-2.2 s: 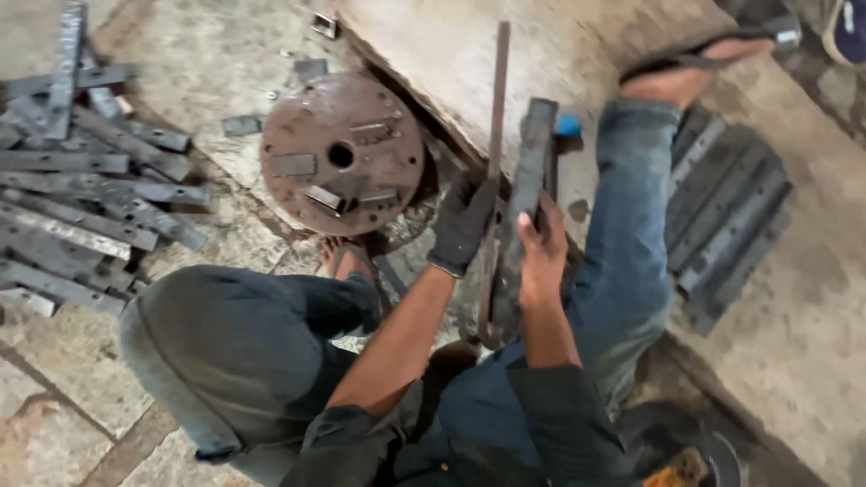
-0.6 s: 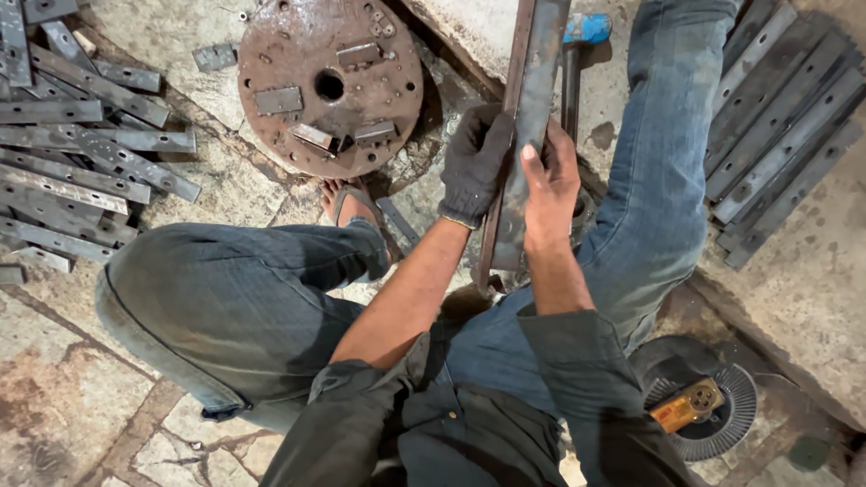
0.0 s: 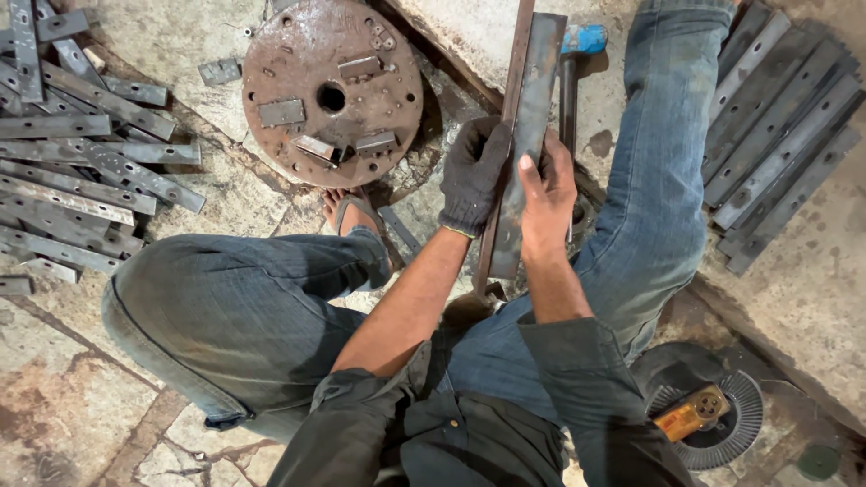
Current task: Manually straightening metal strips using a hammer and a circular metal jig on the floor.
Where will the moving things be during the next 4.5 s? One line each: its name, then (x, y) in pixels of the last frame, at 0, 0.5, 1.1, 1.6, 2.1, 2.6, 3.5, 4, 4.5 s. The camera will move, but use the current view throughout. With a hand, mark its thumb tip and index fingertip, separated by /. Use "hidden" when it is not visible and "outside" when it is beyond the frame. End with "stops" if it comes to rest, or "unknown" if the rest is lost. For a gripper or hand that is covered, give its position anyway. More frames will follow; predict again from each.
flat gray metal strip with holes: (526, 142) (526, 146) (528, 143) (544, 142) (537, 142) stops
right hand: (523, 160)/(540, 133) (523, 160)/(540, 134) (523, 162)/(542, 136) (552, 154)/(547, 130) (533, 156)/(554, 126) stops

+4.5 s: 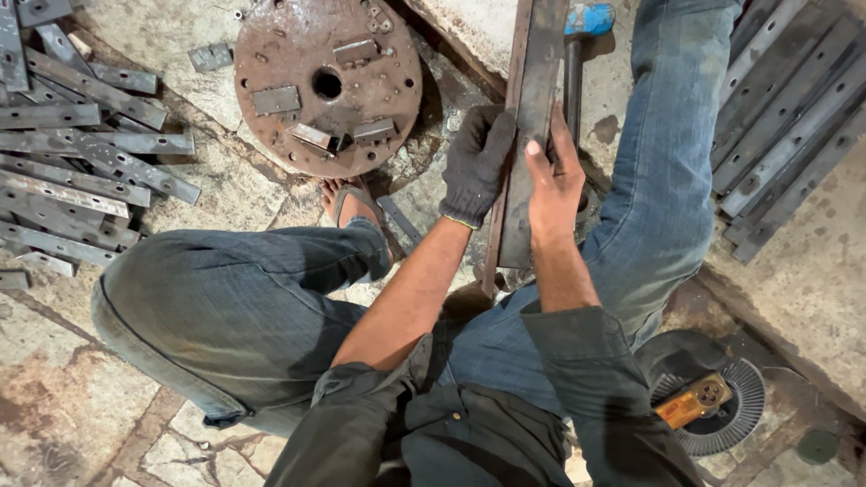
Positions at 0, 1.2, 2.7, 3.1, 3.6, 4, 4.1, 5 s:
flat gray metal strip with holes: (533, 127) (539, 140) (356, 77) (368, 84) (365, 82) (372, 88) (376, 92) (369, 95)
long rusty square bar: (509, 129) (471, 149) (449, 149) stops
blue-headed hammer: (574, 81) (574, 81) (574, 79) (577, 82) (438, 127) (404, 128) (416, 133) (450, 120)
left hand: (508, 118)/(508, 118) (476, 147)/(468, 146) (387, 142)/(386, 160) (390, 142)/(392, 157) (387, 140)/(392, 158) (397, 151)/(398, 162) (399, 151)/(383, 161) (392, 152)/(393, 164)
right hand: (529, 146)/(553, 107) (546, 152)/(555, 120) (551, 145)/(599, 130) (558, 143)/(578, 137) (439, 196)/(457, 202) (421, 183)/(448, 172) (421, 192)/(447, 181) (439, 184)/(464, 183)

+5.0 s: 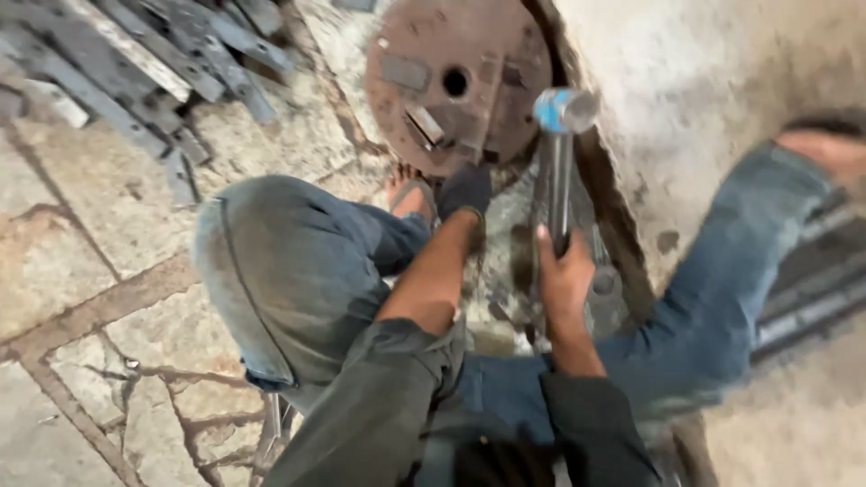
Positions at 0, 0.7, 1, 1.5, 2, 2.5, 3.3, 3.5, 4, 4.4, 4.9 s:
flat gray metal strip with holes: (490, 101) (546, 124) (648, 192) (679, 211) (675, 220) (657, 233) (679, 217) (680, 216) (681, 215) (679, 217) (693, 229)
long rusty square bar: (541, 196) (541, 196) (541, 196) (549, 198) (538, 218) (613, 200) (666, 211) (666, 212) (667, 211) (671, 215) (658, 202)
blue-headed hammer: (562, 169) (662, 197) (681, 203) stops
left hand: (483, 164)/(472, 173) (541, 183)/(537, 200) (592, 233)/(584, 252) (560, 235)/(532, 225) (532, 239)/(521, 232) (608, 224)/(618, 190) (659, 233)/(672, 191) (659, 233)/(672, 193) (656, 236)/(665, 195) (661, 240)/(667, 199) (652, 226)/(661, 177)
right hand: (539, 228)/(555, 236) (618, 218)/(634, 218) (629, 211)/(623, 206) (663, 243)/(657, 235) (658, 248)/(653, 241) (649, 247)/(646, 241) (663, 240)/(663, 229) (663, 239)/(663, 226) (664, 238)/(659, 230) (662, 236)/(665, 224) (696, 249)/(689, 226)

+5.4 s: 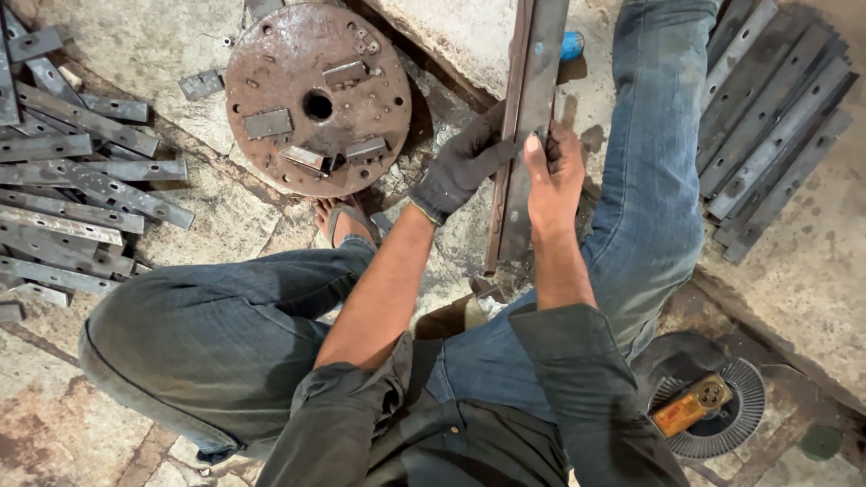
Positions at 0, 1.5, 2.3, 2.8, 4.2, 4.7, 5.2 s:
flat gray metal strip with holes: (533, 115) (541, 128) (553, 122) (548, 125) (522, 127) (521, 133) (526, 134)
long rusty square bar: (509, 119) (512, 128) (520, 115) (530, 126) hidden hidden hidden
left hand: (512, 148)/(512, 97) (515, 154)/(512, 108) (513, 165)/(520, 130) (512, 178)/(521, 131) unknown
right hand: (531, 143)/(540, 128) (534, 145)/(542, 125) (532, 145)/(540, 143) (542, 142)/(542, 133) (526, 137)/(525, 133) (524, 141)/(521, 138) (528, 142)/(519, 138)

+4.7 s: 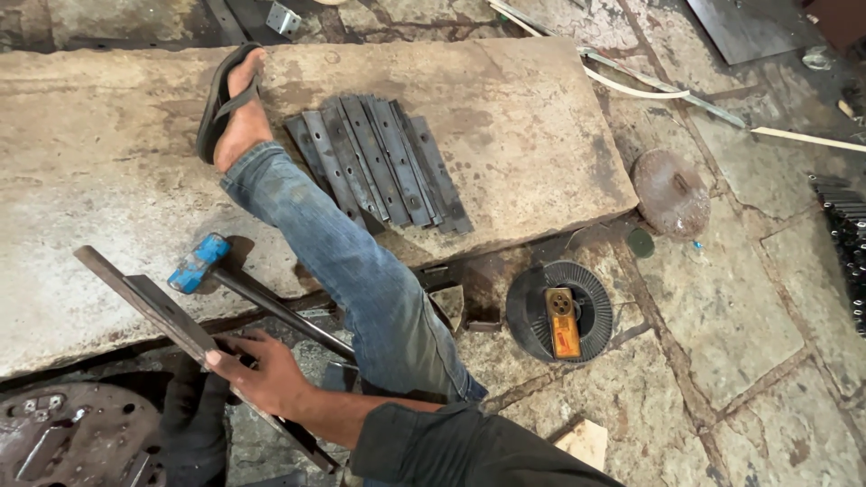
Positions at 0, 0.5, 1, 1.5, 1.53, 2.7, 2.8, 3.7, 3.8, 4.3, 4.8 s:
flat gray metal strip with holes: (211, 350) (214, 348) (229, 335) (242, 322) (243, 322) (247, 325) (245, 326) (255, 349) (251, 354) (250, 345) (174, 336)
long rusty square bar: hidden hidden (235, 357) (199, 353) (198, 353) (199, 368) (200, 366) (226, 364) (223, 373) (215, 374) (273, 404)
right hand: (210, 361)/(225, 343) (213, 359)/(221, 348) (237, 354)/(241, 351) (247, 326)/(250, 343) (248, 325)/(251, 344) (252, 320)/(261, 337) (251, 321)/(255, 338) (237, 345)/(253, 342) (233, 350)/(250, 338) (220, 343)/(242, 327) (189, 334)/(202, 303)

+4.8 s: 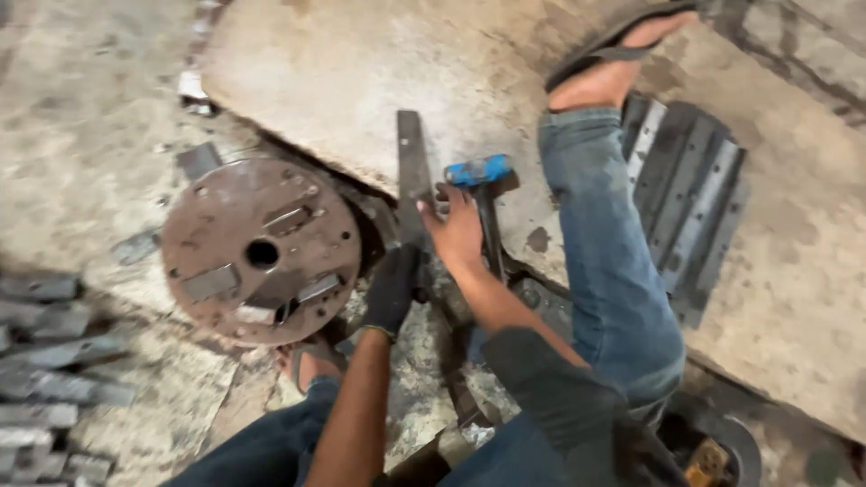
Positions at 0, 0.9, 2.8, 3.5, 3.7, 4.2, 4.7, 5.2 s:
flat gray metal strip with holes: (414, 196) (420, 119) (448, 113) (468, 103) (469, 99) (492, 116) (465, 111) (461, 113)
blue-headed hammer: (489, 216) (481, 187) (497, 162) (503, 166) (500, 163) (497, 177) (485, 164) (465, 170)
left hand: (409, 251)/(419, 253) (419, 192)/(419, 199) (404, 234)/(400, 232) (463, 181)/(432, 169) (464, 177)/(437, 157) (460, 179)/(449, 151) (447, 175)/(424, 165) (443, 171)/(427, 176)
right hand: (426, 205)/(449, 187) (465, 224)/(476, 228) (473, 208)/(489, 211) (479, 210)/(491, 220) (476, 210)/(490, 216) (480, 220)/(492, 225) (481, 213)/(498, 215) (471, 213)/(490, 209)

